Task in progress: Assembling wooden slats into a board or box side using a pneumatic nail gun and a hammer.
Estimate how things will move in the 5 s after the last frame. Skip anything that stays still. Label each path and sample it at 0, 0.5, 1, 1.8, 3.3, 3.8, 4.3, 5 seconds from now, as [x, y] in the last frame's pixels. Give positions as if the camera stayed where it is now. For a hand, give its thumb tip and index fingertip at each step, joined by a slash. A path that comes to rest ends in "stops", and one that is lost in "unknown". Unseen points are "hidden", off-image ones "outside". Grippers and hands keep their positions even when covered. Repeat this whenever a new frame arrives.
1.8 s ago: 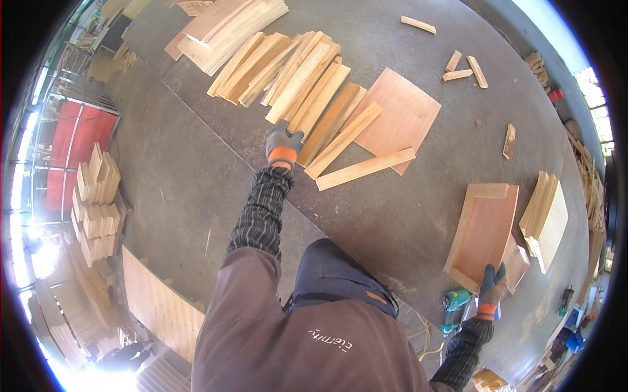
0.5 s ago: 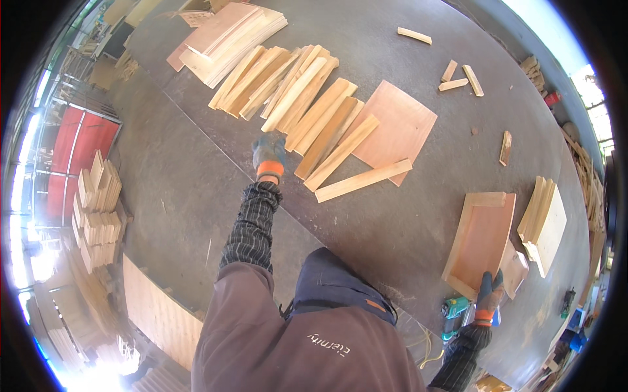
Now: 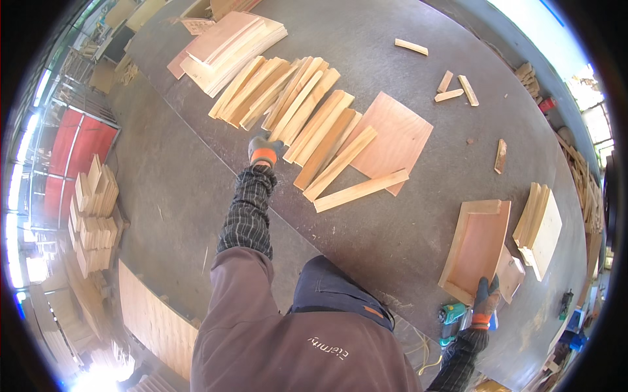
framed plywood panel: [477, 250] [476, 251] [478, 247] [482, 246] [449, 245] [399, 266] [395, 270] [400, 272]
long wooden slat: [296, 104] [350, 121] [468, 212] [497, 248] [452, 224] [428, 242] hidden hidden
left hand: [282, 140]/[272, 134] [317, 167]/[324, 172] [420, 236]/[418, 247] [467, 280]/[458, 271] [425, 247]/[417, 232] [393, 221]/[390, 215] stops
right hand: [487, 279]/[493, 270] [484, 281]/[491, 272] [472, 290]/[479, 280] [466, 288]/[465, 279] [496, 197]/[493, 197] [440, 268]/[449, 259] [434, 274]/[443, 268] [436, 275]/[442, 270]

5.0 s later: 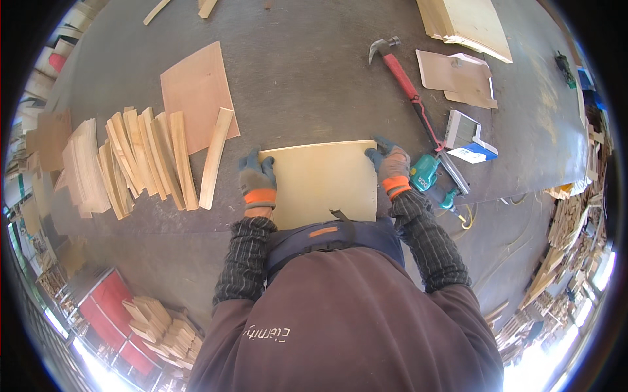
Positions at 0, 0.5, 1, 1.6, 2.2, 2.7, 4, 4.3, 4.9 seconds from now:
framed plywood panel: [322, 184] [322, 184] [321, 183] [321, 182] [326, 184] [326, 184] [316, 187] [306, 192] [309, 193]
teal pneumatic nail gun: [436, 176] [436, 176] [436, 176] [436, 176] [433, 175] [415, 179] [375, 166] [308, 159] [300, 150]
left hand: [269, 159]/[258, 149] [271, 157]/[260, 147] [270, 156]/[260, 146] [316, 150]/[315, 143] [316, 147]/[316, 144] [315, 147]/[314, 143] [282, 152]/[280, 145] [266, 155]/[263, 148] [269, 153]/[265, 145]
right hand: [369, 151]/[376, 137] [371, 150]/[376, 136] [369, 148]/[374, 135] [368, 147]/[373, 135] [427, 190]/[445, 168] [415, 197]/[415, 187] [374, 190]/[370, 177] [310, 181]/[310, 172] [302, 173]/[300, 164]

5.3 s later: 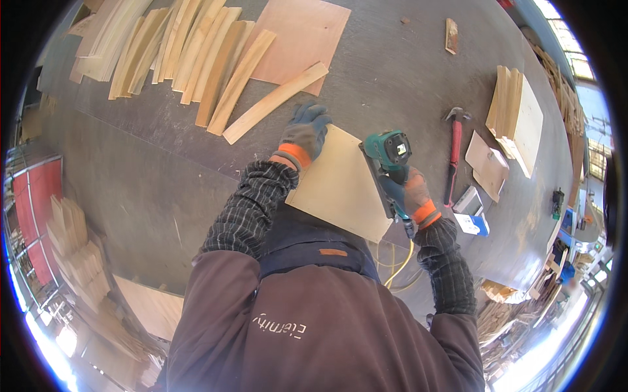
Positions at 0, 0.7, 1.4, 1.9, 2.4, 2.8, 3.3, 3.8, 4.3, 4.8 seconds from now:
framed plywood panel: [336, 182] [347, 184] [346, 183] [350, 179] [435, 167] [533, 134] stops
long wooden slat: [275, 100] [275, 100] [275, 100] [275, 100] [275, 100] [275, 100] [275, 100] [270, 60] [271, 56] [290, 73]
thin plywood sheet: [299, 42] [299, 42] [299, 42] [299, 42] [299, 42] [299, 42] [299, 42] [299, 42] [295, 42] [337, 40]
teal pneumatic nail gun: [389, 164] [427, 197] [446, 215] [443, 219] stops
left hand: [326, 127]/[330, 121] [322, 129]/[329, 121] [304, 140]/[300, 124] [308, 175]/[299, 169] [353, 135]/[353, 129] [316, 179]/[316, 180] [278, 144]/[265, 126] [266, 100]/[253, 89] [278, 89]/[262, 73] [272, 105]/[263, 87]
right hand: [386, 182]/[383, 173] [418, 210]/[418, 202] [437, 223]/[443, 214] [371, 225]/[387, 218] [459, 221]/[449, 211] [523, 164]/[517, 160] [436, 155]/[435, 150] [331, 93]/[339, 95] [320, 76]/[329, 85] [371, 64]/[374, 68]

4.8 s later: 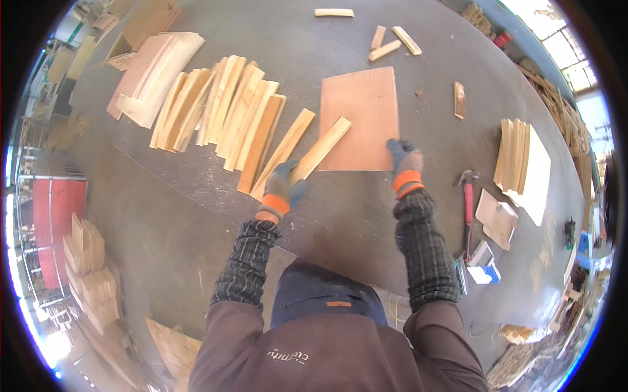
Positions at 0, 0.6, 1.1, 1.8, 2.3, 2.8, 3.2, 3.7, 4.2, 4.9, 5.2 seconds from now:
long wooden slat: [320, 151] [369, 216] hidden hidden hidden hidden hidden hidden hidden hidden hidden
thin plywood sheet: [359, 120] [414, 191] [405, 193] [398, 188] [399, 189] [398, 188] [396, 187] [399, 188] stops
teal pneumatic nail gun: [459, 273] [459, 273] [459, 273] [459, 273] [459, 273] [459, 273] [459, 273] [459, 273] [454, 270] [445, 268] [439, 255]
left hand: [304, 180]/[296, 162] [346, 219]/[345, 195] [342, 216]/[341, 194] [337, 205]/[336, 195] [337, 206]/[336, 198] [336, 206]/[336, 199] [337, 206]/[335, 198] [396, 232]/[403, 217] [399, 229]/[405, 222] stops
right hand: [389, 139]/[391, 142] [418, 234]/[421, 228] [415, 238]/[430, 224] [420, 224]/[416, 231] [417, 230]/[416, 231] [416, 226]/[415, 232] [415, 222]/[413, 231] [420, 224]/[414, 232] [441, 270]/[455, 259] [438, 282]/[437, 277] [430, 268]/[429, 261]

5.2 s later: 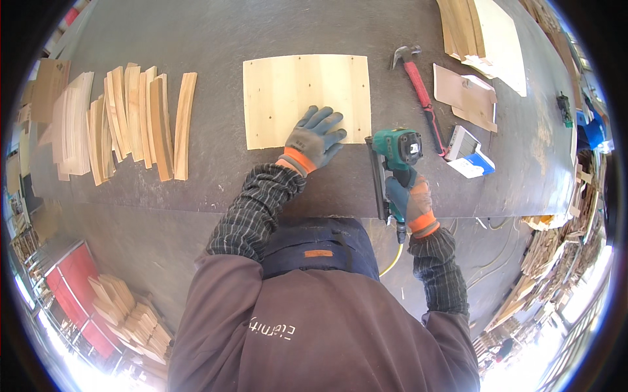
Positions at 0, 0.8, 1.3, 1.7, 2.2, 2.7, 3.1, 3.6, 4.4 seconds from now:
thin plywood sheet: [307, 100] [307, 99] [303, 100] [304, 98] [308, 96] [306, 97] [306, 97] [305, 100] [338, 119]
teal pneumatic nail gun: [394, 162] [410, 178] [394, 181] [359, 169] [287, 150] [305, 149] [350, 150] [385, 156] [421, 167]
left hand: [341, 144]/[343, 134] [342, 145]/[344, 133] [259, 148]/[254, 128] [261, 148]/[258, 133] [262, 148]/[260, 134] [262, 148]/[259, 135] [259, 147]/[257, 134] [257, 148]/[255, 135] [275, 140]/[269, 132]
right hand: [392, 180]/[390, 171] [402, 197]/[400, 186] [388, 202]/[385, 189] [357, 194]/[357, 194] [292, 174]/[292, 167] [310, 170]/[310, 161] [354, 172]/[351, 163] [387, 176]/[385, 167] [419, 183]/[432, 163]

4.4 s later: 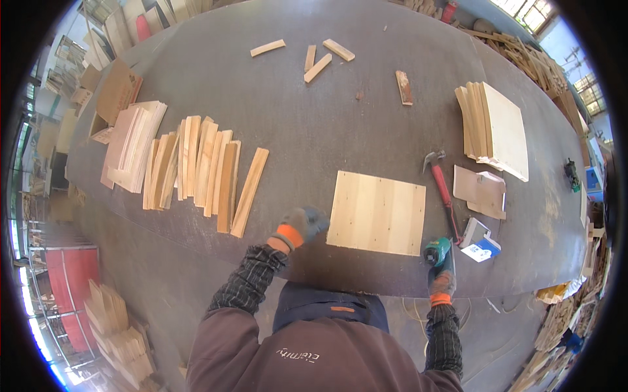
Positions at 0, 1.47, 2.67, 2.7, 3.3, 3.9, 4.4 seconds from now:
short brown wooden slat: [310, 58] [315, 120] [303, 226] stops
short pale wooden slat: [318, 68] [308, 139] [333, 212] [335, 219] [352, 239] [318, 213] [327, 212]
left hand: [326, 223]/[321, 215] [302, 164]/[295, 156] [321, 223]/[326, 212] [321, 228]/[323, 215] [354, 248]/[357, 236] [326, 217]/[324, 208] [328, 204]/[337, 203]
right hand: [435, 268]/[448, 251] [433, 273]/[443, 260] [429, 263]/[448, 246] [429, 262]/[447, 245] [359, 259]/[367, 241] [364, 261]/[375, 228] [373, 248]/[379, 224]

